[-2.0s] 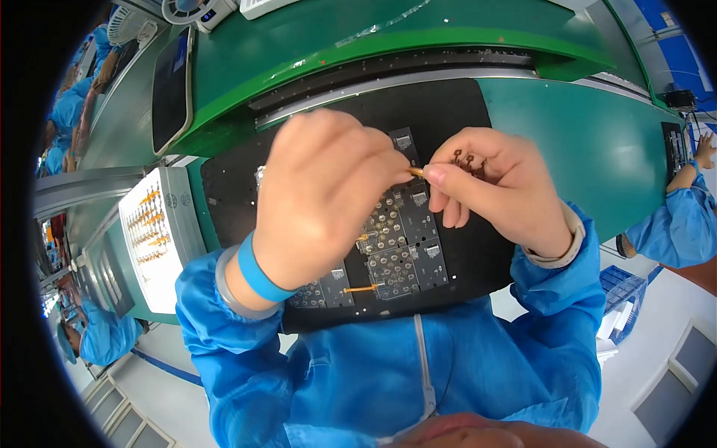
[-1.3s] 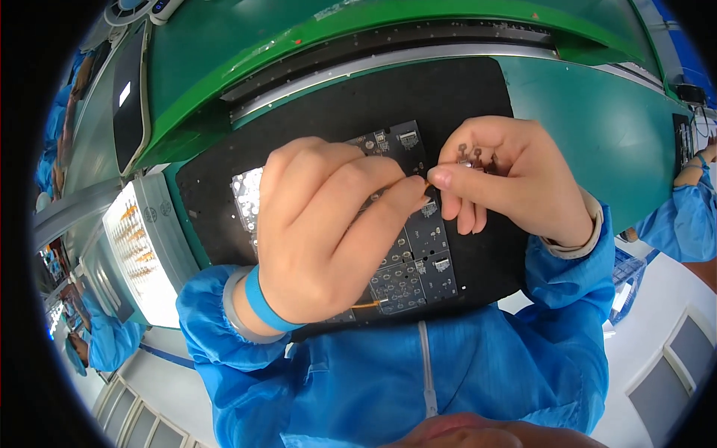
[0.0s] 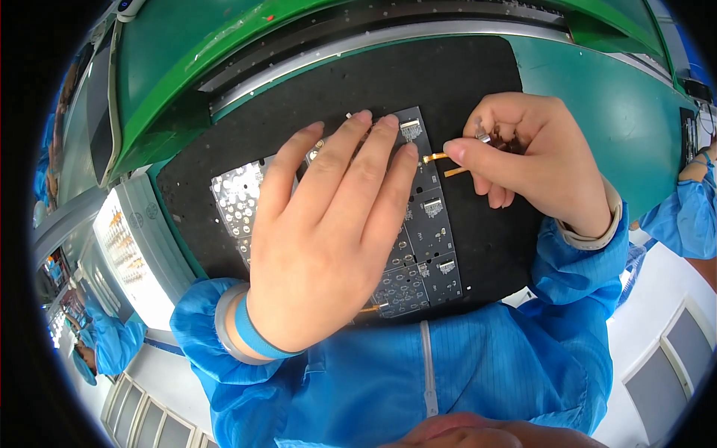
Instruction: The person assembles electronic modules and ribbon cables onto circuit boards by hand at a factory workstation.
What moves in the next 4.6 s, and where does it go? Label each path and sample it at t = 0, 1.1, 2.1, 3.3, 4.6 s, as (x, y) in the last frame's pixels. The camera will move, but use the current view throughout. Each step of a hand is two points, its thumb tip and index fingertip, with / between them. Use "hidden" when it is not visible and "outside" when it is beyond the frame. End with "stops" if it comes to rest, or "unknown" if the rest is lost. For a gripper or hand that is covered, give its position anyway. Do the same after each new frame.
orange ribbon cable with metal module: (446, 153) (450, 118) stops
orange ribbon cable with metal module: (459, 171) (458, 236) (459, 213) (468, 196) (468, 196)
orange ribbon cable with metal module: hidden (522, 225) (509, 197) (474, 304) (471, 263)
left hand: (367, 201)/(402, 152) (415, 253)/(430, 234) (396, 263)/(432, 222) (420, 325)/(440, 314) (411, 297)/(436, 266)
right hand: (451, 148)/(464, 158) (472, 238)/(469, 238) (461, 212)/(473, 219) (459, 314)/(452, 310) (473, 264)/(487, 269)

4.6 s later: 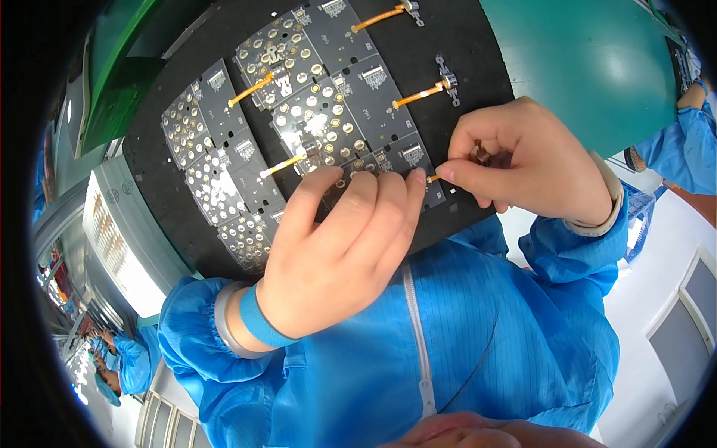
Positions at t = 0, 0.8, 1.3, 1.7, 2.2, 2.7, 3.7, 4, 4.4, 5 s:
black tray with circuit boards: (308, 118) (313, 142) (598, 93) (621, 87) (629, 90) stops
black tray with circuit boards: hidden hidden (297, 151) (312, 136) (334, 112) (318, 121) (309, 143) stops
orange ribbon cable with metal module: (383, 17) (409, 14) hidden hidden hidden hidden hidden hidden hidden hidden
orange ribbon cable with metal module: (426, 94) (447, 97) hidden hidden hidden hidden hidden hidden hidden hidden
orange ribbon cable with metal module: (446, 174) (466, 183) hidden hidden hidden hidden hidden hidden hidden hidden
orange ribbon cable with metal module: hidden hidden hidden hidden hidden (133, 245) (201, 275) (272, 264) (299, 272) (332, 245)
left hand: (381, 227)/(403, 181) (176, 240)/(176, 242) (256, 242)/(185, 195) (332, 221)/(249, 164) (193, 249)/(127, 240) (141, 254)/(130, 249) (173, 293)/(161, 285) (249, 279)/(232, 273) (277, 290)/(261, 283) (302, 298)/(295, 289)
right hand: (447, 173)/(469, 180) (502, 47)/(482, 33) (644, 188)/(641, 168) (646, 172)/(642, 169) (429, 203)/(495, 95) (392, 208)/(433, 79) (285, 267)/(244, 206) (265, 294)/(255, 267) (297, 284)/(306, 276) (337, 251)/(358, 245)

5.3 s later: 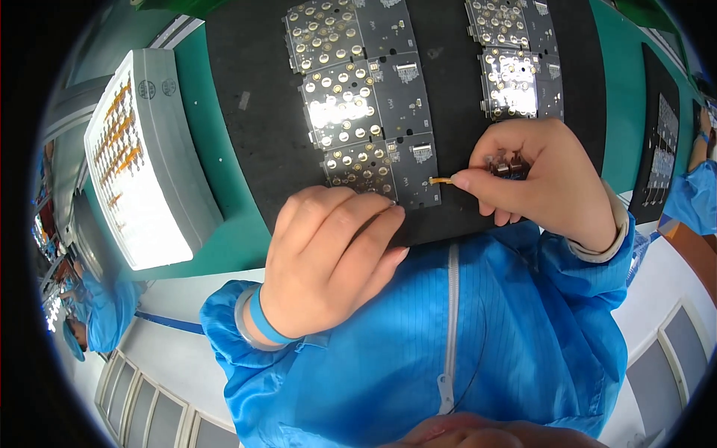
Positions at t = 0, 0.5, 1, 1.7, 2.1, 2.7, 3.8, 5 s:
orange ribbon cable with metal module: hidden hidden (479, 198) (443, 129) (431, 145) (439, 118) (438, 87) (438, 87)
orange ribbon cable with metal module: hidden hidden hidden hidden hidden hidden (451, 118) (418, 42)
left hand: (380, 249)/(390, 221) (373, 222)/(423, 185) (400, 221)/(417, 181) (355, 188)/(363, 148) (390, 177)/(395, 146) (338, 151)/(335, 116) (399, 157)/(406, 103) (343, 95)/(373, 44)
right hand: (461, 179)/(475, 184) (457, 180)/(475, 188) (492, 206)/(496, 201) (452, 140)/(458, 146) (433, 158)/(439, 161) (449, 113)/(459, 125) (475, 123)/(483, 96) (424, 37)/(440, 52)

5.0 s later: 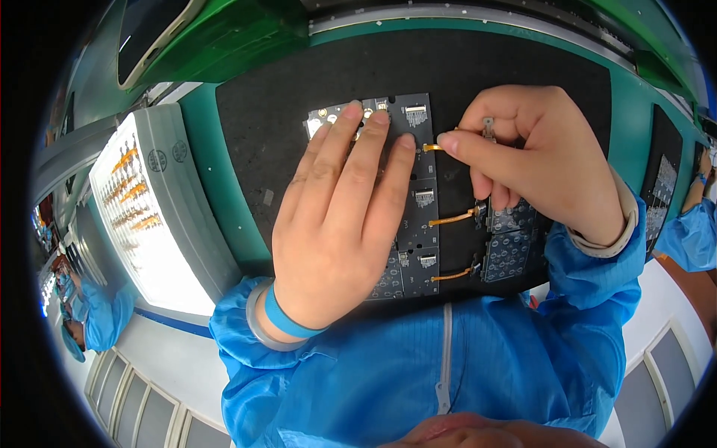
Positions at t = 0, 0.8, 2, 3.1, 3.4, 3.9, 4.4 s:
orange ribbon cable with metal module: hidden hidden (495, 220) (613, 247) (588, 189) (570, 147) (571, 146)
left hand: (364, 186)/(398, 140) (367, 203)/(406, 161) (396, 244)/(413, 214) (550, 254)/(587, 235) (515, 173)/(542, 156) (494, 172)/(539, 135) (493, 171)/(540, 134)
right hand: (449, 143)/(461, 155) (468, 222)/(469, 198) (462, 225)/(463, 221) (576, 237)/(600, 188) (583, 179)/(595, 174) (562, 148)/(570, 146) (560, 149)/(569, 150)

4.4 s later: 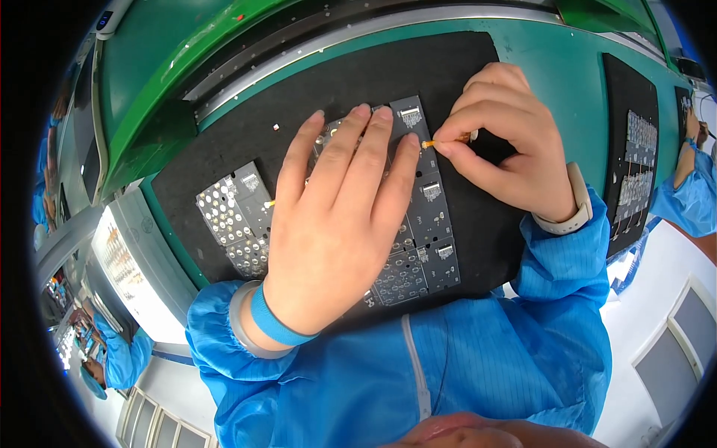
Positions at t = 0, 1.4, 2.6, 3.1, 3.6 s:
bunch of orange ribbon cables with modules: hidden (135, 286) (436, 306) (466, 229) (470, 192)
left hand: (370, 192)/(407, 140) (138, 289)/(129, 281) (390, 325)/(398, 315) (388, 300)/(399, 281) (388, 247)/(421, 209)
right hand: (449, 144)/(455, 143) (537, 61)/(524, 57) (422, 318)/(415, 314) (464, 238)/(464, 238) (452, 194)/(465, 207)

